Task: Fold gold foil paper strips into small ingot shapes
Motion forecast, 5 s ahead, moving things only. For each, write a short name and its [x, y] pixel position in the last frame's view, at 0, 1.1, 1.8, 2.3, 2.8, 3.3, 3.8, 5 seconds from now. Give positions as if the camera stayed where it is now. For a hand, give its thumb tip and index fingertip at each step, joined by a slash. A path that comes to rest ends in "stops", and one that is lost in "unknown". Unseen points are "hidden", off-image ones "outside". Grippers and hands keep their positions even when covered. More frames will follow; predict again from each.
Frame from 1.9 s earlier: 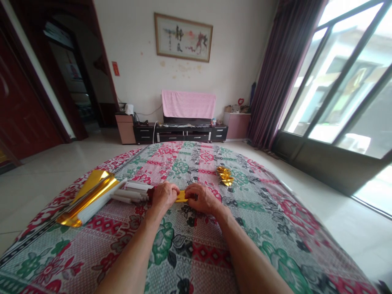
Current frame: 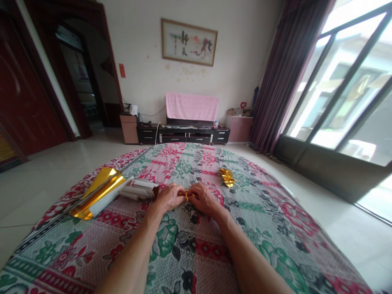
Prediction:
left hand: [185, 198]/[185, 195] [182, 203]/[184, 197] [185, 193]/[187, 193] [183, 190]/[187, 189] stops
right hand: [191, 197]/[187, 197] [196, 200]/[188, 199] [195, 198]/[188, 198] [194, 190]/[190, 193] [194, 189]/[192, 192] stops

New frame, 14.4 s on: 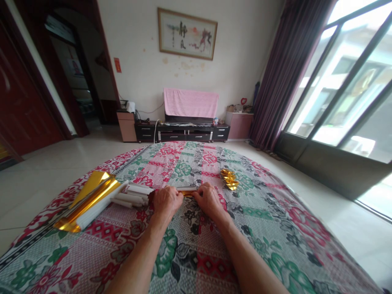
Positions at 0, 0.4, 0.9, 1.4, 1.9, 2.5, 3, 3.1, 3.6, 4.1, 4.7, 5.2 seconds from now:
small gold foil paper piece: [187, 193] [188, 192] [187, 192] [187, 192] [188, 192] [188, 192] [188, 193] [188, 193] [186, 192] [188, 193] [183, 183] [189, 200]
left hand: [178, 193]/[176, 197] [178, 193]/[176, 196] [178, 192]/[176, 194] [179, 193]/[177, 193] [178, 192]/[177, 195] [181, 192]/[178, 194] [176, 194]/[179, 194] [175, 195]/[179, 194] [177, 194]/[179, 195] [179, 192]/[180, 193] [182, 185]/[180, 190] [185, 192]/[191, 190]
right hand: [196, 192]/[197, 197] [196, 192]/[198, 198] [197, 192]/[198, 194] [195, 192]/[195, 194] [196, 192]/[196, 195] [194, 192]/[196, 195] [198, 190]/[196, 194] [199, 190]/[197, 193] [194, 190]/[191, 186] [196, 189]/[194, 189] [188, 196]/[185, 196] [201, 180]/[194, 183]

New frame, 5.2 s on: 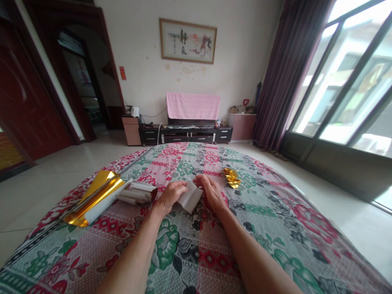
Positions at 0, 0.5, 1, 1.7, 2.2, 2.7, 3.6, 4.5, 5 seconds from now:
left hand: [187, 189]/[193, 188] [186, 189]/[189, 184] [186, 190]/[192, 185] [185, 187]/[186, 179] [184, 185]/[186, 181] [182, 187]/[186, 184] [184, 187]/[188, 180] [187, 188]/[188, 191] [185, 186]/[187, 190]
right hand: [202, 177]/[195, 181] [194, 189]/[191, 185] [197, 189]/[190, 187] [197, 187]/[194, 188] [195, 187]/[194, 184] [195, 186]/[194, 185] [194, 185]/[194, 184] [191, 188]/[190, 192] [195, 184]/[190, 188]

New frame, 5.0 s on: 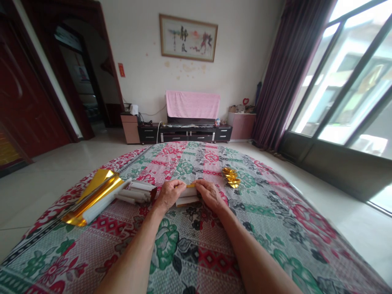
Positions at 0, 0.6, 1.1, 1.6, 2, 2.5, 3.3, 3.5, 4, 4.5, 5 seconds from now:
small gold foil paper piece: [188, 194] [189, 198] [191, 194] [192, 197] [190, 184] [188, 183] [188, 185] stops
left hand: [185, 186]/[187, 189] [188, 187]/[190, 189] [185, 189]/[191, 185] [189, 189]/[191, 183] [184, 184]/[188, 181] [182, 183]/[185, 173] [182, 185]/[184, 180] [183, 185]/[185, 179] stops
right hand: [195, 184]/[190, 187] [194, 187]/[193, 192] [196, 184]/[192, 188] [198, 182]/[192, 184] [200, 179]/[197, 177] [192, 181]/[193, 180] stops

